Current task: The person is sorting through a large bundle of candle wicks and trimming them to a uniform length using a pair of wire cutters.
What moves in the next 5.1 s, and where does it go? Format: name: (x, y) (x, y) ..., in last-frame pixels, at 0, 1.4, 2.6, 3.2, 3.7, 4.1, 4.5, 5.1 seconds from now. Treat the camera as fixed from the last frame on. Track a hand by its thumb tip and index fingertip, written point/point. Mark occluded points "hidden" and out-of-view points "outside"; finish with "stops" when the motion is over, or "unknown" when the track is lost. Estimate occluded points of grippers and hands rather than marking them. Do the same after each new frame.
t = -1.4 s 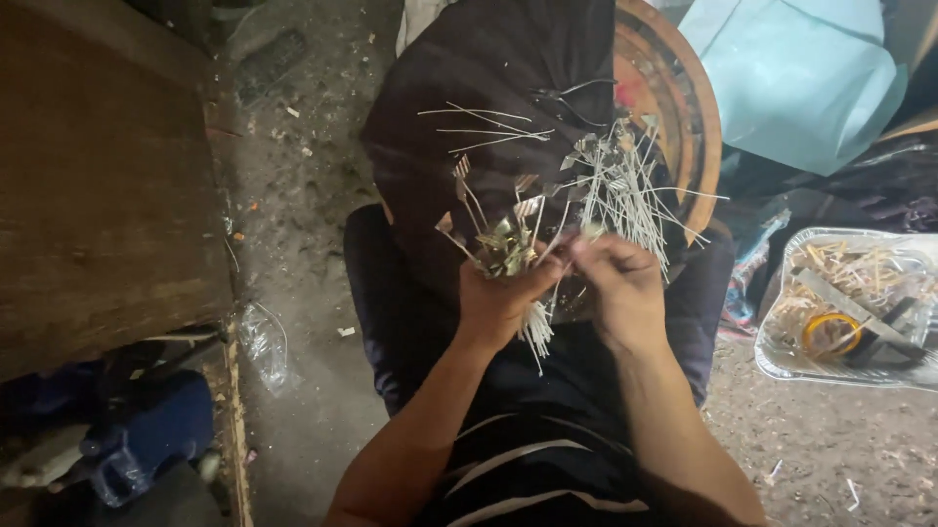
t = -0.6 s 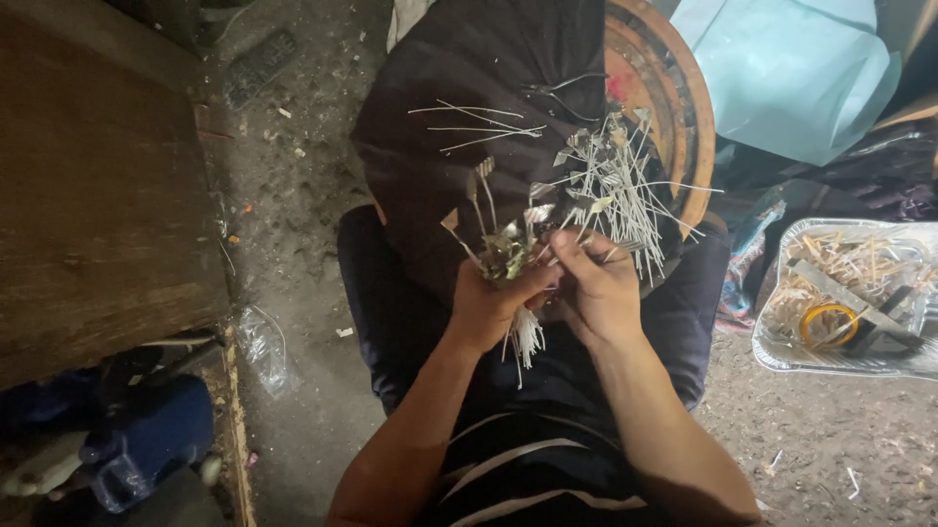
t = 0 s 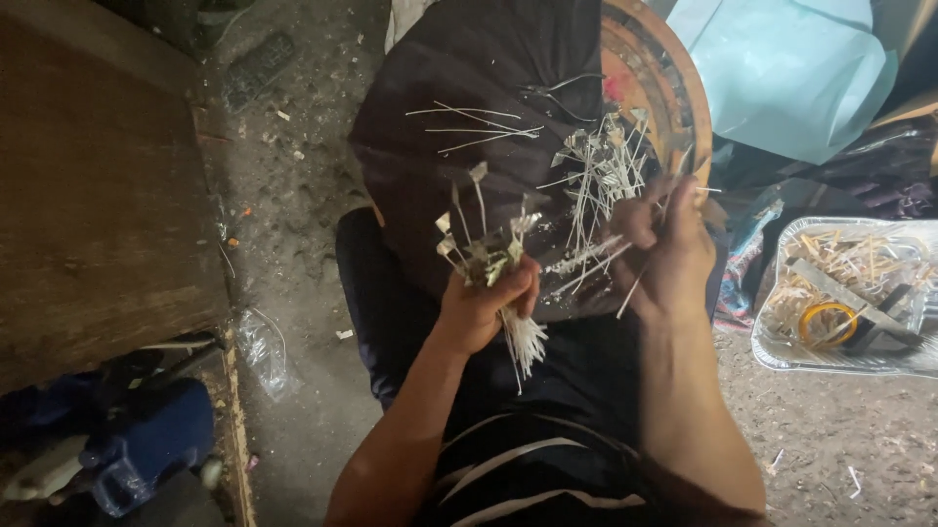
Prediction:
bundle of candle wicks: (503, 281) (493, 265) (494, 270) (494, 270) (496, 275) (492, 273) stops
small bunch of candle wicks: hidden hidden (540, 250) (544, 255) (539, 262) (544, 255) (579, 238) (584, 238)
left hand: (533, 272)/(541, 282) (507, 282)/(509, 214) (514, 253)/(511, 227) (532, 259)/(514, 223) (537, 261)/(519, 230) (527, 259)/(512, 229) (508, 256)/(496, 217) (512, 252)/(497, 215)
right hand: (703, 179)/(653, 200) (615, 191)/(651, 158) (539, 258)/(541, 246) (538, 265)/(541, 254) (522, 283)/(532, 266) (532, 270)/(540, 256) (576, 236)/(586, 232) (578, 234)/(590, 230)

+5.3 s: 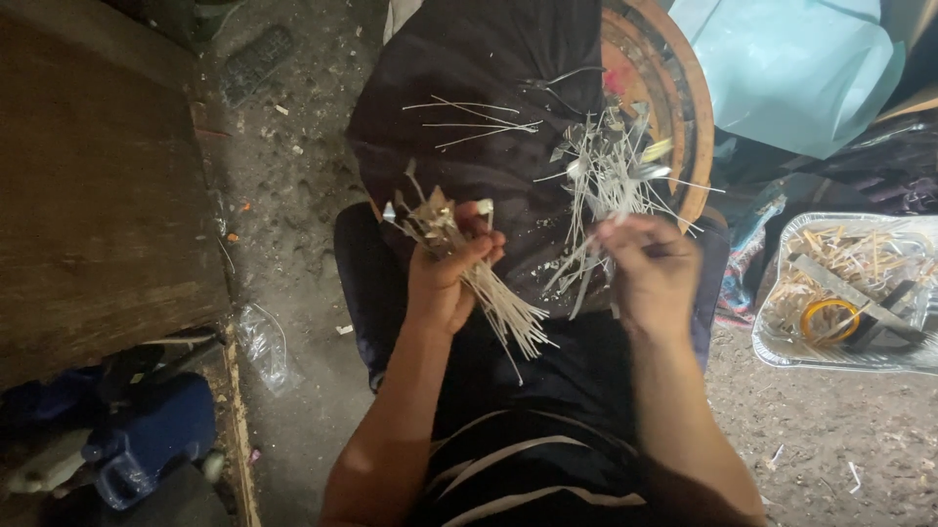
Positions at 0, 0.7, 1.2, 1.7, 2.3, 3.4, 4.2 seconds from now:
bundle of candle wicks: (472, 269) (491, 262) (497, 264) (498, 271) stops
left hand: (492, 241)/(477, 207) (522, 247)/(503, 208) (523, 266)/(532, 230) (523, 260)/(507, 213) (542, 267)/(520, 224) (509, 271)/(516, 210) (540, 255)/(521, 235)
right hand: (594, 221)/(612, 215) (510, 278)/(518, 266) (522, 272)/(526, 270) (543, 253)/(547, 252) (546, 251)/(555, 249) (512, 271)/(532, 257) (526, 262)/(530, 259)

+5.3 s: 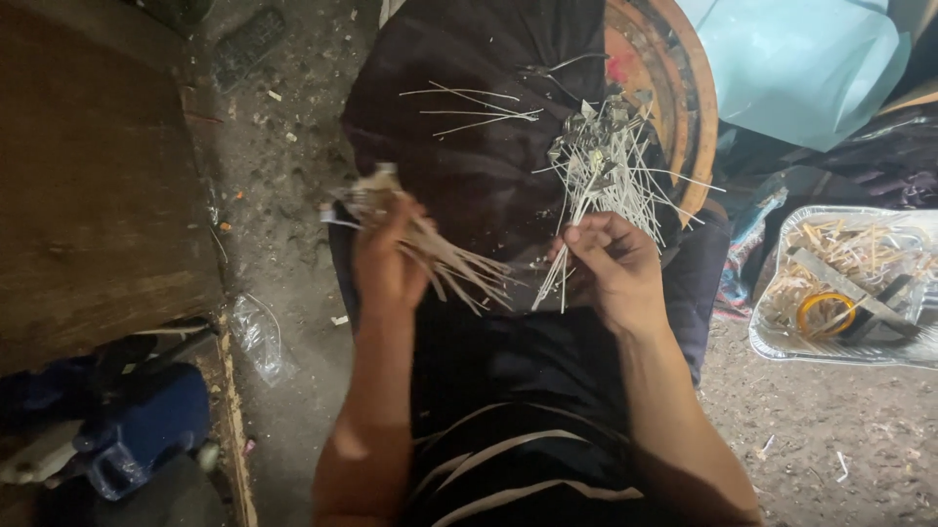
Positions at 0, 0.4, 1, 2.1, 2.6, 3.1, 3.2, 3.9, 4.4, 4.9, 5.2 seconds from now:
bundle of candle wicks: (410, 237) (375, 232) (395, 233) (506, 258) (509, 258) (496, 256) (487, 253) (515, 261) (511, 265) (444, 252) (465, 255)
small bunch of candle wicks: (572, 234) (538, 223) (722, 140) hidden hidden hidden hidden hidden hidden hidden hidden
left hand: (404, 196)/(400, 197) (355, 200)/(356, 194) (384, 205)/(373, 193) (534, 234)/(519, 214) (530, 237)/(519, 207) (503, 229)/(493, 205) (491, 222)/(481, 201) (529, 234)/(523, 207) (531, 238)/(525, 216) (458, 213)/(453, 196) (474, 218)/(474, 195)
right hand: (567, 227)/(569, 227) (534, 229)/(531, 231) (713, 134)/(712, 146) (522, 265)/(533, 250) (533, 249)/(541, 244) (582, 226)/(583, 236) (620, 213)/(612, 215) (513, 266)/(536, 246) (532, 250)/(538, 245) (686, 209)/(688, 198) (636, 211)/(681, 175)

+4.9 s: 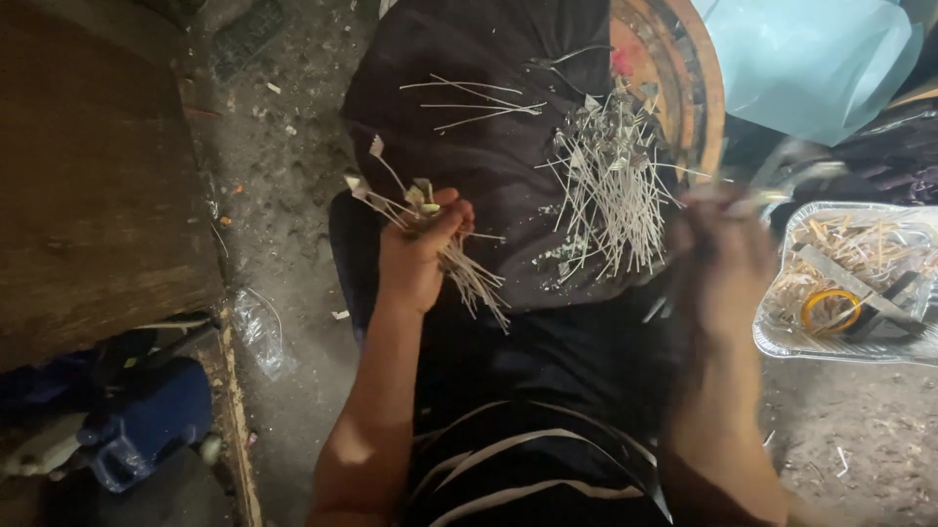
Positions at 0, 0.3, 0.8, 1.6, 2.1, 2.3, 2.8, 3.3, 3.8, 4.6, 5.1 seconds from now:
bundle of candle wicks: (446, 250) (467, 253) (488, 256) (512, 276) (518, 271) (516, 272) (523, 275) (518, 280) (478, 262) (469, 230) (484, 238)
left hand: (459, 212)/(454, 194) (476, 216)/(476, 193) (502, 222)/(500, 195) (545, 269)/(556, 262) (547, 274)/(560, 254) (545, 271)/(564, 256) (561, 275)/(568, 280) (546, 276)/(563, 266) (488, 224)/(494, 198) (448, 190)/(431, 168) (491, 253)/(465, 154)
right hand: (692, 208)/(693, 197) (640, 210)/(687, 174) (501, 268)/(499, 254) (522, 208)/(539, 212) (507, 267)/(541, 251) (512, 264)/(528, 253) (519, 209)/(533, 217) (738, 66)/(766, 75) (600, 165)/(651, 126) (457, 282)/(478, 260) (543, 257)/(548, 254)

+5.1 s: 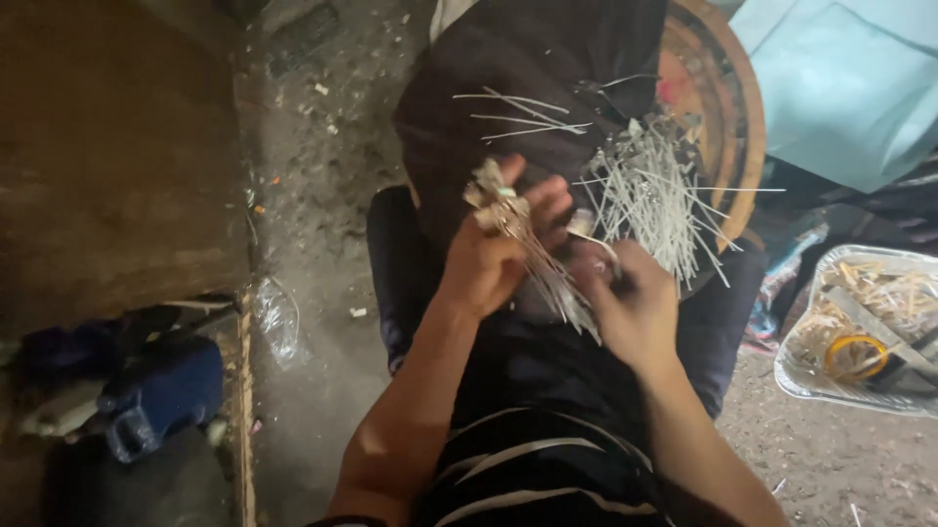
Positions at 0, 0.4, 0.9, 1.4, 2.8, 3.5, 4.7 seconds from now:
bundle of candle wicks: (525, 242) (549, 258) (543, 270) (528, 263) (529, 272) (536, 277) (472, 233)
left hand: (530, 256)/(515, 160) (561, 267)/(553, 183) (584, 258)/(551, 203) (555, 241)/(531, 191) (562, 251)/(542, 205) (567, 256)/(554, 211) (459, 192)/(450, 176)
right hand: (584, 264)/(588, 261) (569, 255)/(564, 255) (582, 240)/(584, 244) (647, 225)/(650, 223) (592, 232)/(594, 250) (587, 239)/(588, 254) (675, 222)/(682, 214)

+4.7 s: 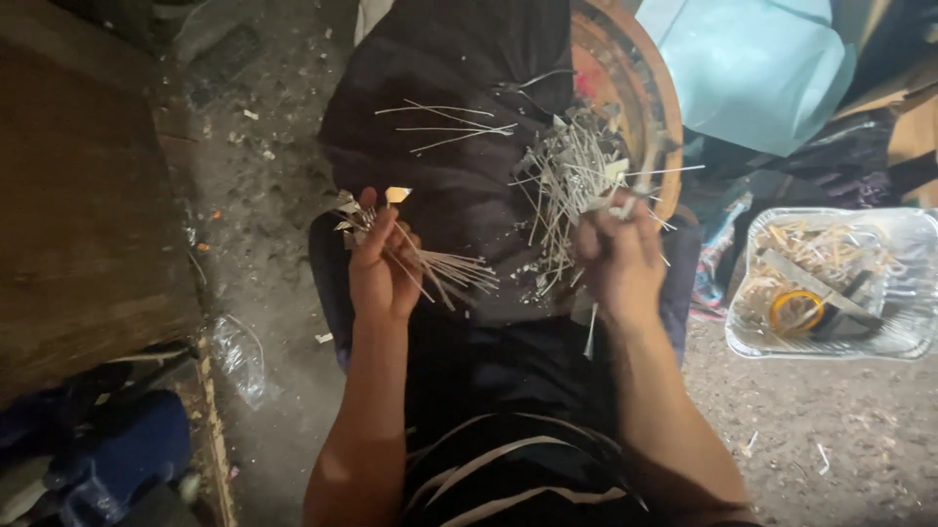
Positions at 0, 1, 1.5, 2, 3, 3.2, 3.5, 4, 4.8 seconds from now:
bundle of candle wicks: (410, 249) (481, 265) (473, 268) (464, 268) (463, 280) (461, 276) (468, 275) (470, 274) (460, 247)
small bunch of candle wicks: hidden hidden (512, 239) (539, 237) (652, 182) (579, 235) (561, 240) (562, 254) hidden
left hand: (390, 209)/(379, 194) (504, 259)/(464, 192) (498, 242)/(457, 192) (484, 242)/(456, 194) (476, 247)/(463, 208) (469, 240)/(462, 206) (467, 257)/(464, 205) (468, 261)/(469, 202) (449, 235)/(445, 180)
right hand: (602, 213)/(608, 204) (494, 271)/(500, 261) (507, 256)/(510, 255) (536, 231)/(532, 222) (657, 169)/(635, 177) (571, 219)/(559, 212) (539, 254)/(529, 220) (553, 263)/(532, 224) (550, 255)/(555, 225)

